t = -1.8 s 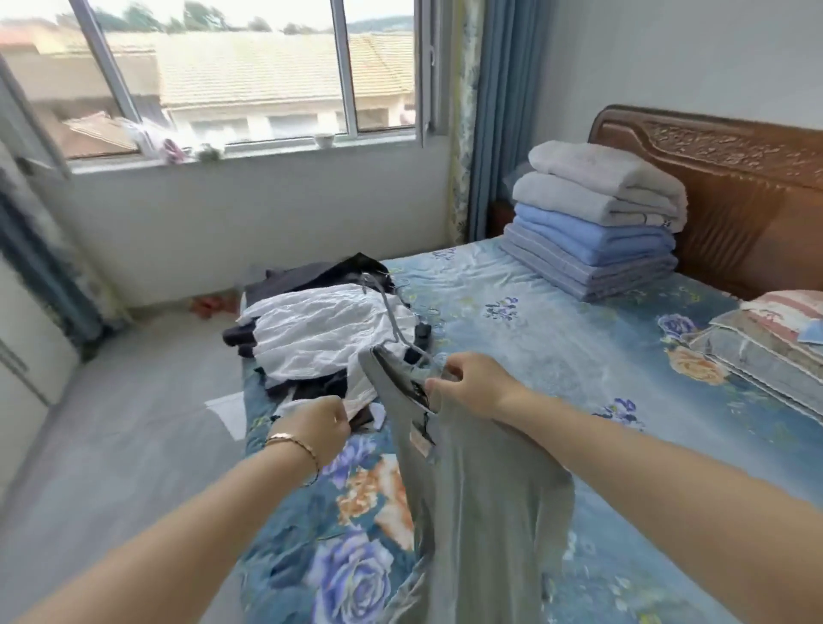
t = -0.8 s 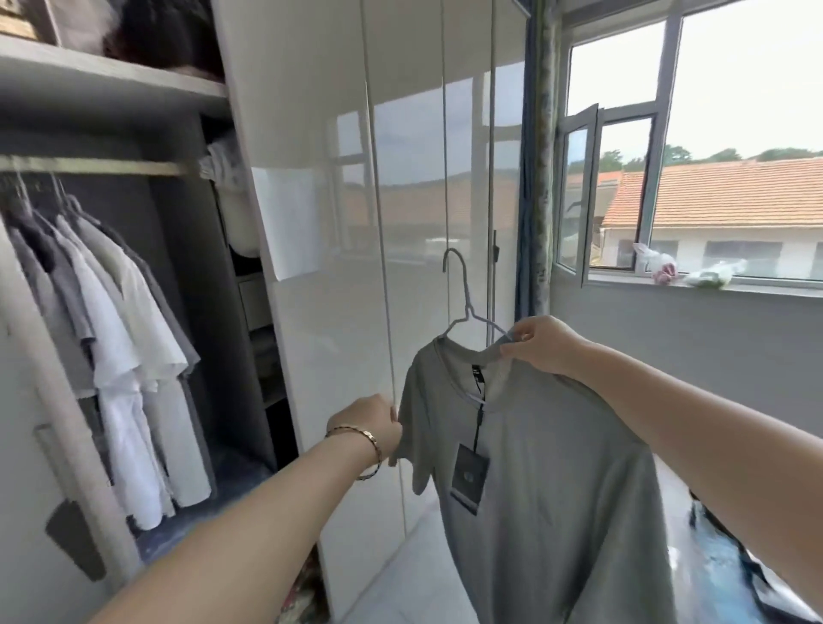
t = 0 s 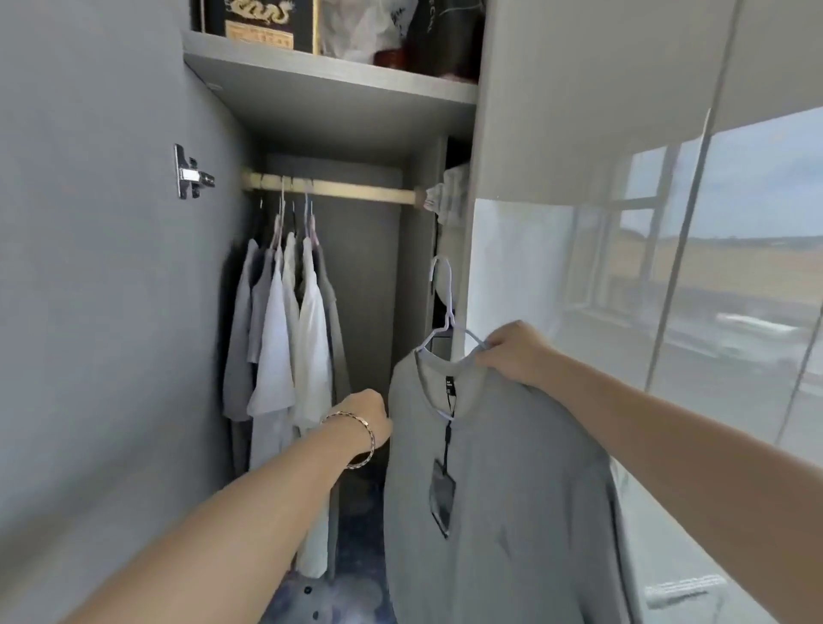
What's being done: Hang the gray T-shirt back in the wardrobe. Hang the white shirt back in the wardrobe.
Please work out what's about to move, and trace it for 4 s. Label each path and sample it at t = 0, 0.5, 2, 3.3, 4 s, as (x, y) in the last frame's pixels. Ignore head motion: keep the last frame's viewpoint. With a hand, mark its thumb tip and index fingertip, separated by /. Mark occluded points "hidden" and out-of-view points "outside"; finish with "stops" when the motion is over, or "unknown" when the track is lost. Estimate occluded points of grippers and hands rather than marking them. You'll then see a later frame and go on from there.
gray T-shirt on a hanger: (502, 502) (414, 358) (330, 364) stops
left hand: (379, 414)/(380, 429) (276, 304)/(281, 312) (396, 364)/(390, 376) unknown
right hand: (483, 360)/(495, 364) (398, 248)/(400, 247) (425, 367)/(422, 378) unknown

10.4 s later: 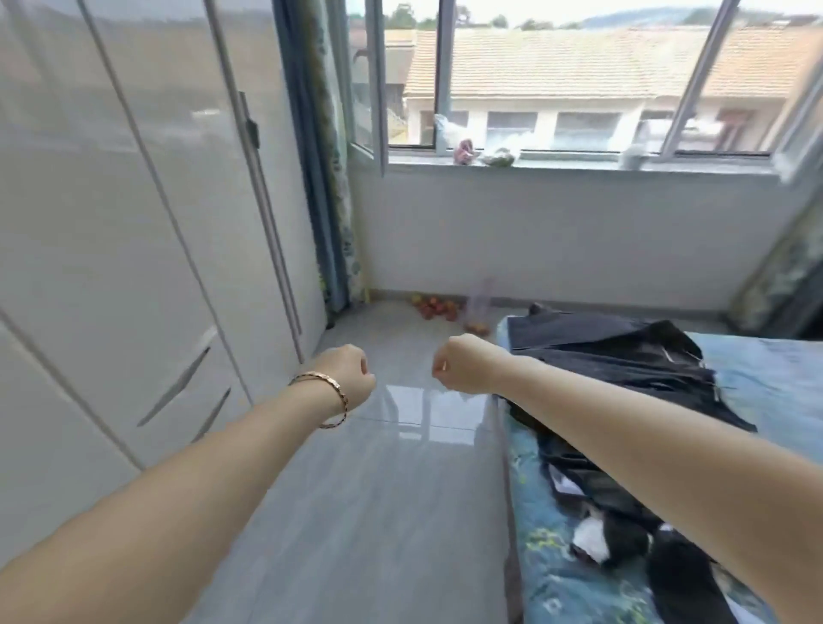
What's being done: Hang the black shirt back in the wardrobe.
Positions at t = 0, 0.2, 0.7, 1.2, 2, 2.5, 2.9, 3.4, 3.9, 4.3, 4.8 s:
black shirt with white V on a hanger: (630, 482) (630, 482) (630, 482) (630, 482) (656, 471) (646, 454) (635, 412) (562, 359) (354, 363) (74, 442) outside
left hand: (365, 372)/(365, 381) (504, 371)/(500, 375) (620, 376)/(620, 387) (678, 413)/(681, 417) (671, 416)/(674, 423) (645, 363)/(653, 366) (562, 328)/(569, 333) (404, 270)/(409, 274) (119, 347)/(129, 354) outside unknown
right hand: (443, 368)/(440, 380) (583, 393)/(577, 402) (769, 490)/(756, 488) (801, 524)/(798, 523) (798, 455)/(792, 464) (736, 396)/(725, 406) (702, 334)/(712, 347) (562, 243)/(589, 252) (339, 254)/(371, 254) outside outside

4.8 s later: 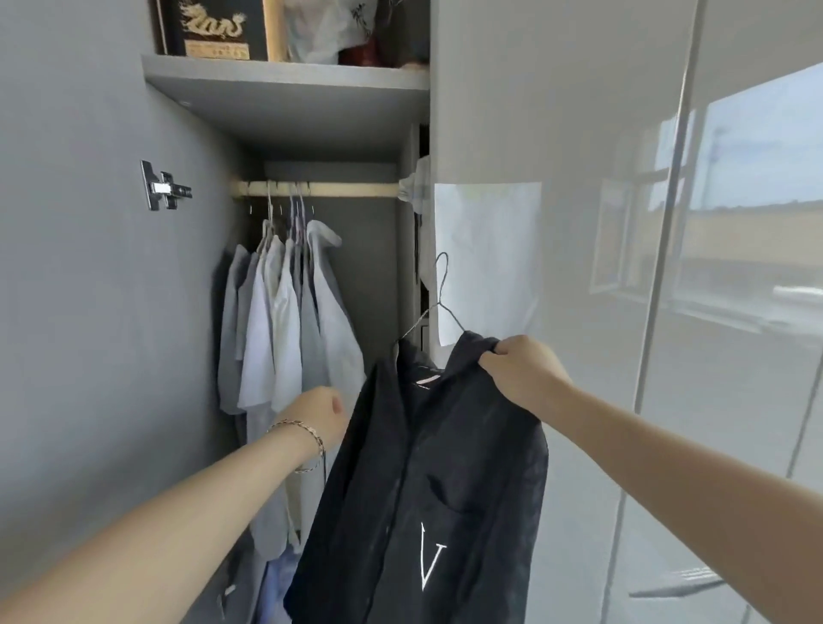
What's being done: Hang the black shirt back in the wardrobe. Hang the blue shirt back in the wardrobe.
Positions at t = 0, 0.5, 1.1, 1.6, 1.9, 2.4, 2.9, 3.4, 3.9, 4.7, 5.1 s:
black shirt with white V on a hanger: (431, 502) (405, 382) (399, 329) (393, 344) (388, 357) stops
left hand: (328, 406)/(338, 419) (311, 336)/(318, 346) (286, 281)/(297, 291) (304, 276)/(310, 287) (347, 315)/(350, 326) (583, 514)/(588, 531) unknown
right hand: (495, 363)/(508, 373) (435, 237)/(433, 243) (385, 227)/(384, 231) (376, 285)/(393, 264) (389, 316)/(389, 323) (692, 586)/(690, 612) unknown

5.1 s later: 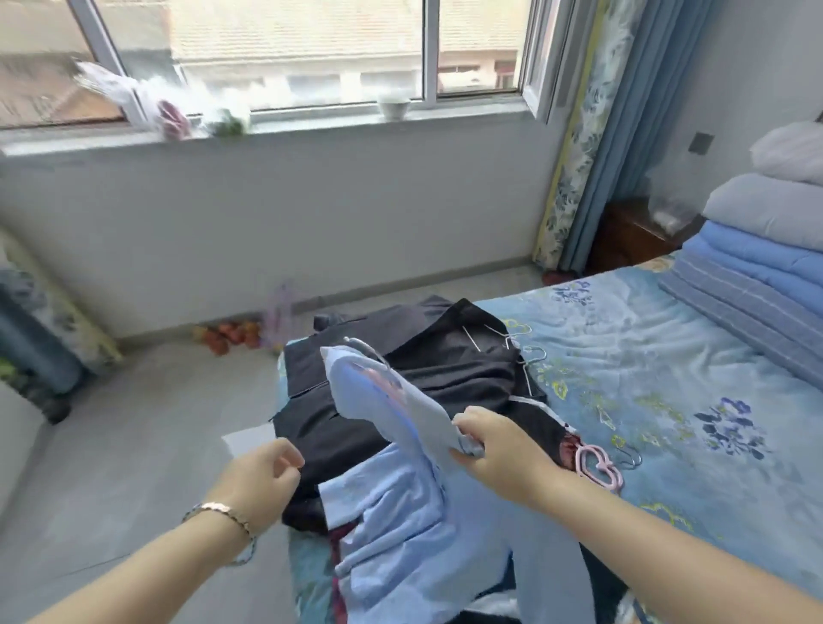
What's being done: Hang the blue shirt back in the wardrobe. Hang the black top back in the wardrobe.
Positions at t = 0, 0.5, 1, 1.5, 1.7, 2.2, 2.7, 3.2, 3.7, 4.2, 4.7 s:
light blue shirt on a hanger: (457, 521) outside hidden hidden hidden hidden hidden hidden hidden hidden hidden

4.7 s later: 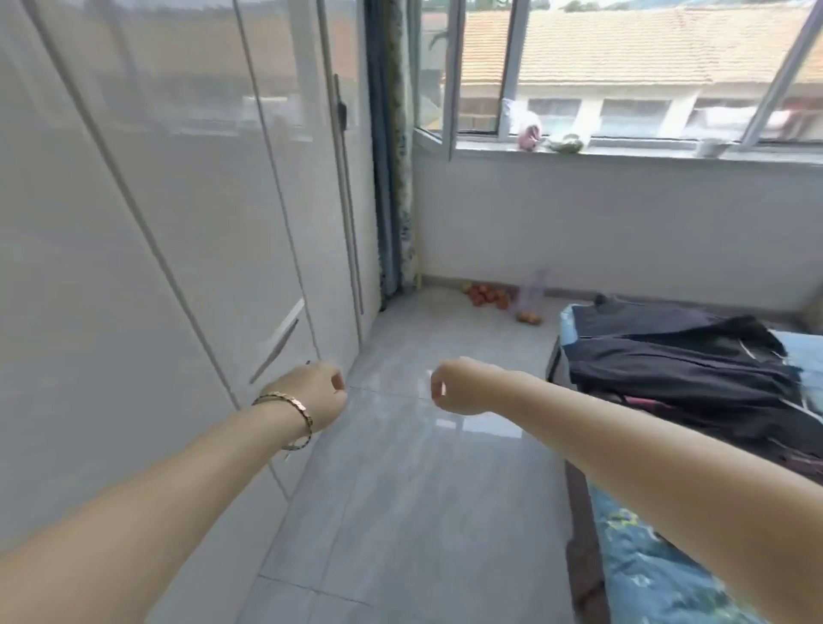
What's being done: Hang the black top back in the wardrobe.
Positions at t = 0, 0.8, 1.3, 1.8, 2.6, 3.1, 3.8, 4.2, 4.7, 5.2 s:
black top with red plaid collar on a hanger: (733, 431) (733, 431) (733, 431) (771, 453) (822, 377) (792, 370) (532, 345) (358, 379) outside outside
left hand: (338, 388)/(342, 391) (774, 390)/(774, 393) (751, 432)/(754, 436) (740, 431)/(747, 433) (690, 322)/(708, 323) (540, 285)/(554, 291) (379, 289)/(391, 295) (116, 406)/(141, 426) unknown
right hand: (442, 388)/(438, 395) outside outside outside outside outside (550, 215)/(582, 239) (324, 257)/(336, 285) outside unknown

